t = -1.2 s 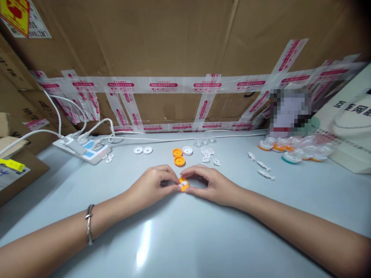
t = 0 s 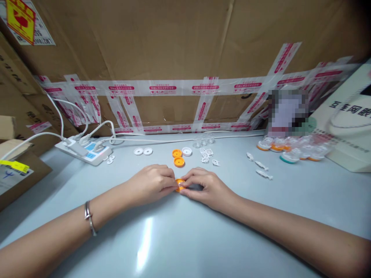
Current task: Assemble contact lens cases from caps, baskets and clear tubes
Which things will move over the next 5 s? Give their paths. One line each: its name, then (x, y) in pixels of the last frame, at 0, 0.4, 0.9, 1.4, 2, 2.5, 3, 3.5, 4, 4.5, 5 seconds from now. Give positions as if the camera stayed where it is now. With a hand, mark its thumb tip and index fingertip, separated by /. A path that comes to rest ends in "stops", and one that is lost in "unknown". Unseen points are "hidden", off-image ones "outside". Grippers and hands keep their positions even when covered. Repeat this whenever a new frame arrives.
orange cap with white gears: (180, 185) (181, 184) (176, 189) (176, 189) (176, 189) (179, 186) (182, 179) (184, 173) stops
white round inner cap: (187, 151) (187, 151) (187, 151) (180, 157) (173, 171) (171, 171) (171, 168) (174, 169) (175, 167) (177, 169) (179, 171)
left hand: (176, 186)/(177, 189) (176, 185)/(178, 186) (167, 175)/(170, 178) (167, 169)/(172, 155) (173, 175)/(172, 177) (170, 173)/(166, 168) (170, 172)/(172, 160) (175, 176)/(180, 165) (175, 173)/(180, 162) (177, 176)/(183, 165) (177, 178)/(183, 167)
right hand: (181, 192)/(181, 191) (182, 192)/(180, 184) (192, 155)/(188, 154) (185, 157)/(182, 160) (176, 175)/(176, 179) (182, 199)/(175, 177) (181, 189)/(177, 172) (181, 182)/(176, 166) (181, 181)/(177, 167) (180, 181)/(176, 167) (178, 184)/(174, 169)

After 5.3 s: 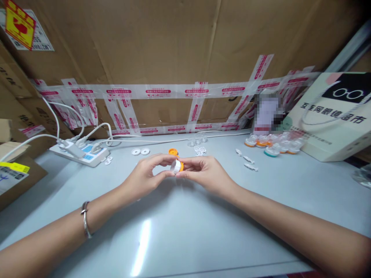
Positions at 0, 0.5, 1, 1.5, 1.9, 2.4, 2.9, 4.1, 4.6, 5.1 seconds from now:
orange cap with white gears: (181, 167) (181, 168) (180, 173) (176, 177) (173, 182) stops
white round inner cap: (176, 166) (176, 168) (174, 173) (175, 175) stops
white basket holder stem: (239, 152) (239, 152) (239, 152) (239, 152) (239, 152) (237, 152) (210, 133) (166, 155) (166, 157) (180, 168)
white perforated basket lid: (208, 159) (208, 159) (208, 159) (208, 159) (208, 159) (208, 159) (208, 159) (206, 158) (202, 154) (188, 157)
left hand: (174, 172)/(178, 161) (173, 173)/(178, 166) (174, 179)/(180, 172) (178, 183)/(182, 176) (173, 186)/(178, 178) (176, 184)/(180, 177) (177, 177)/(180, 160) (166, 158)/(164, 156) (166, 159)/(165, 156) (177, 168)/(180, 165)
right hand: (176, 176)/(170, 164) (177, 176)/(171, 168) (176, 182)/(177, 166) (176, 180)/(183, 169) (190, 166)/(190, 164) (235, 152)/(241, 152) (210, 133)/(212, 134) (207, 163)/(206, 160) (202, 161)/(196, 155) (188, 160)/(182, 155)

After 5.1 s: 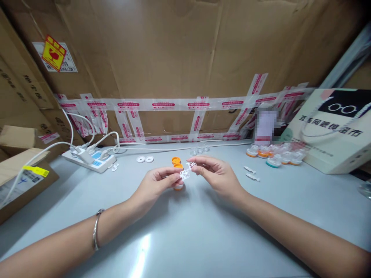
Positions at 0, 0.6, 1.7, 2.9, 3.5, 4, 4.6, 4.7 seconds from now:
white basket holder stem: (184, 175) (183, 176) (182, 177) (181, 172) (181, 172) (188, 182) (182, 176) (182, 176)
white perforated basket lid: (191, 165) (187, 175) (183, 177) (182, 172) (182, 172) (189, 183) (183, 177) (183, 177)
white perforated basket lid: (205, 159) (205, 159) (205, 159) (206, 160) (208, 155) (187, 175) stops
left hand: (181, 175)/(183, 172) (181, 174)/(179, 166) (181, 177)/(179, 177) (178, 175)/(176, 174) (177, 175)/(176, 175) (183, 183)/(184, 184) (179, 179)/(180, 178) (178, 178)/(179, 178)
right hand: (191, 168)/(186, 163) (186, 178)/(180, 173) (189, 178)/(183, 181) (205, 164)/(205, 163) (205, 155)/(208, 155) (189, 176)/(180, 176) (186, 178)/(181, 176) (185, 177)/(181, 174)

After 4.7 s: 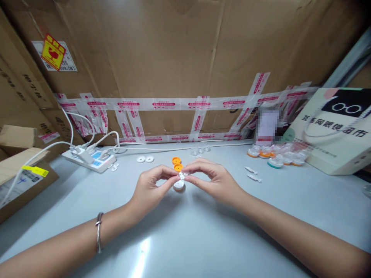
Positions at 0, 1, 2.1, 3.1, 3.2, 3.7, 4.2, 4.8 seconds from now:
white basket holder stem: (182, 177) (183, 179) (188, 184) (181, 174) (181, 174) (180, 176) stops
white perforated basket lid: (183, 178) (184, 180) (188, 185) (181, 174) (181, 174) hidden hidden hidden
white perforated basket lid: (184, 175) (185, 178) (189, 182) (182, 173) (182, 173) hidden hidden hidden
left hand: (178, 179)/(179, 178) (176, 181)/(180, 183) (175, 188)/(185, 193) (182, 190)/(178, 180) (182, 189)/(179, 180) (183, 187)/(180, 179) stops
right hand: (185, 178)/(181, 175) (187, 182)/(179, 176) (186, 191)/(182, 182) (181, 176)/(177, 170) (181, 177)/(177, 171) (180, 178)/(176, 176) (181, 179)/(179, 181) (177, 180)/(176, 174)

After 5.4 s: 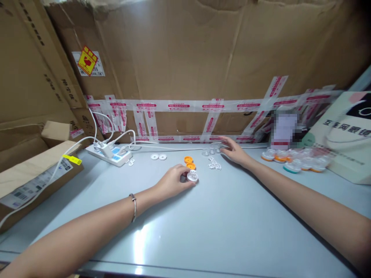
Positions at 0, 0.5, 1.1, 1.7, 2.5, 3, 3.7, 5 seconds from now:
orange cap with white gears: (192, 180) (195, 179) (194, 172) (196, 171) (189, 169) (195, 171) (191, 168) (190, 173)
white round inner cap: (192, 177) (195, 177) (194, 169) (196, 168) (192, 166) (195, 166) (192, 163) (191, 169)
white basket holder stem: (192, 173) (195, 173) (196, 163) (197, 161) (196, 161) (196, 158) (194, 157) (192, 161)
clear plastic tube: (220, 150) (226, 136) (201, 152) (199, 158) (198, 159) (197, 157) (194, 155) (192, 160)
left hand: (195, 183)/(195, 178) (198, 183)/(197, 176) (201, 174)/(202, 167) (200, 173)/(191, 165) (198, 172)/(191, 168) (197, 167)/(193, 165) (197, 165)/(188, 160) (198, 171)/(191, 167)
right hand: (219, 150)/(216, 140) (225, 136)/(226, 128) (203, 156)/(197, 146) (200, 162)/(193, 153) (194, 164)/(196, 159) (201, 156)/(201, 154) (203, 153)/(196, 150) (197, 175)/(191, 154)

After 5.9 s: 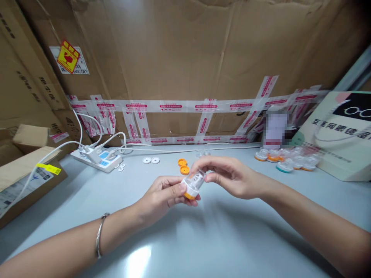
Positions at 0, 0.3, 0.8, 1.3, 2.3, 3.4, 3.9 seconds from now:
orange cap with white gears: (189, 195) (191, 196) (186, 185) (178, 179) (183, 180) (183, 183) (186, 180)
white round inner cap: (190, 189) (191, 190) (187, 180) (179, 174) (181, 177) (183, 178) (185, 176)
white basket holder stem: (196, 181) (197, 181) (188, 171) (180, 166) (178, 171) (181, 168) (182, 170)
clear plastic tube: (197, 179) (197, 180) (188, 171) (181, 165) (177, 169) (182, 167) (181, 168)
left hand: (189, 187)/(199, 192) (195, 191)/(199, 190) (195, 186)/(184, 180) (186, 178)/(178, 172) (186, 173)/(177, 169) (178, 160)/(186, 159) (186, 167)/(184, 161)
right hand: (203, 176)/(193, 177) (203, 177)/(191, 177) (189, 163)/(179, 165) (183, 172)/(175, 166) (178, 184)/(191, 169) (181, 180)/(190, 165) (181, 182)/(196, 167)

